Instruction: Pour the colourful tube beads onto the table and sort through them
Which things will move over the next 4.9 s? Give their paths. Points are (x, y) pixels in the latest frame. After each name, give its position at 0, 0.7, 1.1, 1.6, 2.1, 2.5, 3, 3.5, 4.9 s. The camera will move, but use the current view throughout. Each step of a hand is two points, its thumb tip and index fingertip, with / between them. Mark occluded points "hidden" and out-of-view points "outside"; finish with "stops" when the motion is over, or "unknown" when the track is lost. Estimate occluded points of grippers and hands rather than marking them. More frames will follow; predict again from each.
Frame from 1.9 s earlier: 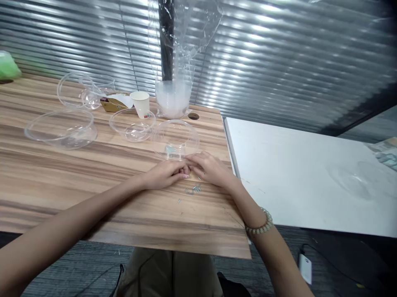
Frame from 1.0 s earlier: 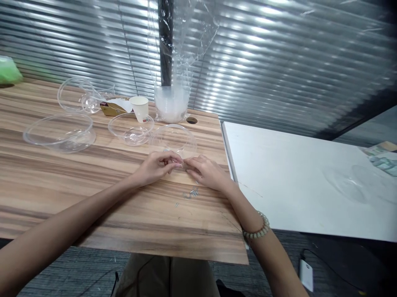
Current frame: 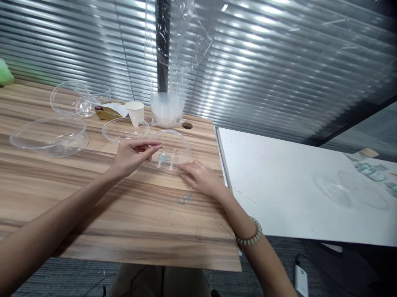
clear plastic bowl: (169, 150) (165, 152) (164, 152) (158, 155) (161, 155) (167, 155) (168, 153) (168, 153) (170, 149)
left hand: (162, 147)/(161, 146) (178, 185)/(181, 189) (168, 166)/(170, 166) (165, 167)/(171, 168) (176, 173)/(180, 167) (179, 191)/(191, 192) (181, 194)/(191, 183) (180, 194)/(191, 187) (181, 217)/(199, 200)
right hand: (184, 175)/(177, 168) (184, 174)/(176, 169) (183, 173)/(175, 170) (183, 173)/(174, 170) (185, 170)/(177, 169) (187, 167)/(181, 166) stops

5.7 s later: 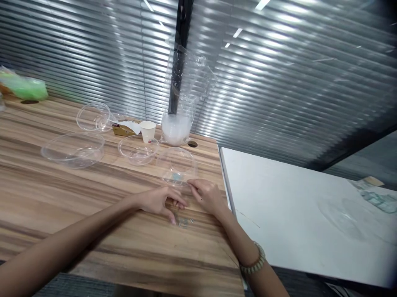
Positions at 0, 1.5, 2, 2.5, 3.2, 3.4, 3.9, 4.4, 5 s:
clear plastic bowl: (177, 167) (170, 173) (170, 173) (168, 174) (171, 171) (169, 172) (173, 170) (180, 164) (178, 166)
left hand: (176, 228)/(187, 212) (186, 232)/(183, 234) (189, 220)/(186, 225) (182, 204)/(187, 211) (166, 172)/(172, 174) (166, 175)/(172, 178) (176, 186)/(176, 187) (183, 211)/(187, 210) (186, 213)/(185, 215)
right hand: (191, 186)/(186, 185) (190, 189)/(185, 188) (192, 187)/(186, 187) (191, 190)/(184, 187) (187, 192)/(181, 190) (187, 192)/(181, 191) (190, 189)/(184, 188) (193, 185)/(187, 183) (192, 186)/(187, 185)

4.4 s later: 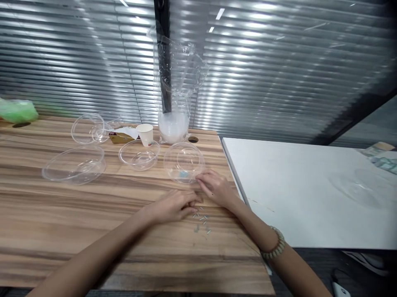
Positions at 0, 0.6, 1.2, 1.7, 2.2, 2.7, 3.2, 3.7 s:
clear plastic bowl: (184, 163) (182, 165) (182, 165) (191, 162) (194, 166) (195, 167) (233, 200) outside
clear plastic bowl: (139, 155) (139, 155) (139, 155) (139, 155) (138, 149) (159, 152) (151, 157) (150, 157)
left hand: (194, 209)/(199, 207) (198, 210)/(197, 212) (196, 208)/(196, 211) (208, 248)/(222, 223) (150, 158)/(154, 160) (165, 163)/(162, 168) (178, 176)/(184, 167) (225, 264)/(234, 238)
right hand: (201, 181)/(194, 180) (200, 182)/(194, 182) (199, 184)/(194, 183) (204, 174)/(199, 174) (210, 164)/(205, 165) (209, 174)/(205, 178) (258, 218)/(257, 229) outside

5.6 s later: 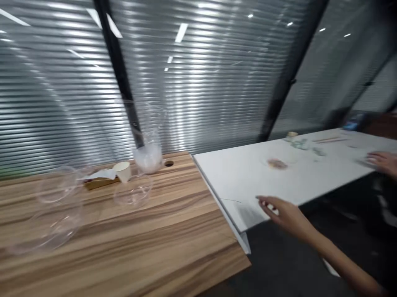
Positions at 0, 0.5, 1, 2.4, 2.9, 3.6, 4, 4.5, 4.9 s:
small clear plastic bowl: (277, 162) (277, 160) (202, 197) (170, 187) (182, 174) stops
colourful tube beads: (277, 164) (277, 162) (204, 204) (166, 209) (168, 205) (169, 204) (167, 204) (164, 210) (163, 220)
right hand: (263, 204)/(256, 198) (281, 164)/(284, 166) (221, 203)/(218, 204) (191, 195)/(182, 192) (192, 169)/(190, 172) (180, 199)/(173, 199) (182, 199)/(173, 197) (180, 207)/(170, 197) (179, 222)/(168, 202)

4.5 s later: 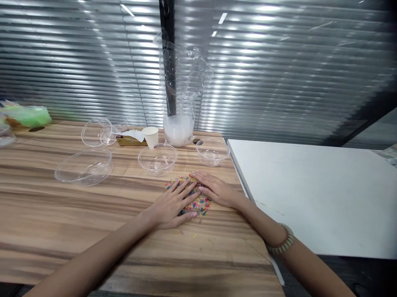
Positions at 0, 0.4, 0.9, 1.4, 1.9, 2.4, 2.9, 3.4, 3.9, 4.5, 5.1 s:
left hand: (197, 218)/(204, 193) (184, 192)/(193, 181) (188, 197)/(192, 179) (193, 210)/(197, 188) (204, 209)/(205, 186) (202, 212)/(208, 192) (203, 215)/(209, 194) (202, 214)/(208, 195) (207, 226)/(215, 206) (181, 181)/(183, 181) (170, 183)/(167, 184)
right hand: (200, 189)/(191, 175) (196, 205)/(189, 180) (194, 204)/(186, 185) (200, 187)/(192, 176) (205, 180)/(196, 174) (204, 180)/(197, 175) stops

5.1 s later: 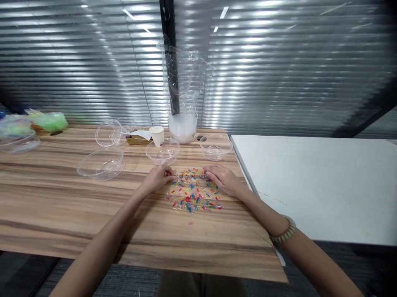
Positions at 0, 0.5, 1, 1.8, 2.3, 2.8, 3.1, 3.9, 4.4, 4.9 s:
left hand: (176, 177)/(173, 178) (175, 185)/(171, 187) (171, 192)/(174, 192) (170, 193)/(176, 194) (172, 191)/(176, 193) (172, 190)/(176, 193) (173, 191)/(176, 193) (174, 189)/(175, 193) (174, 189)/(174, 192) (174, 186)/(171, 189)

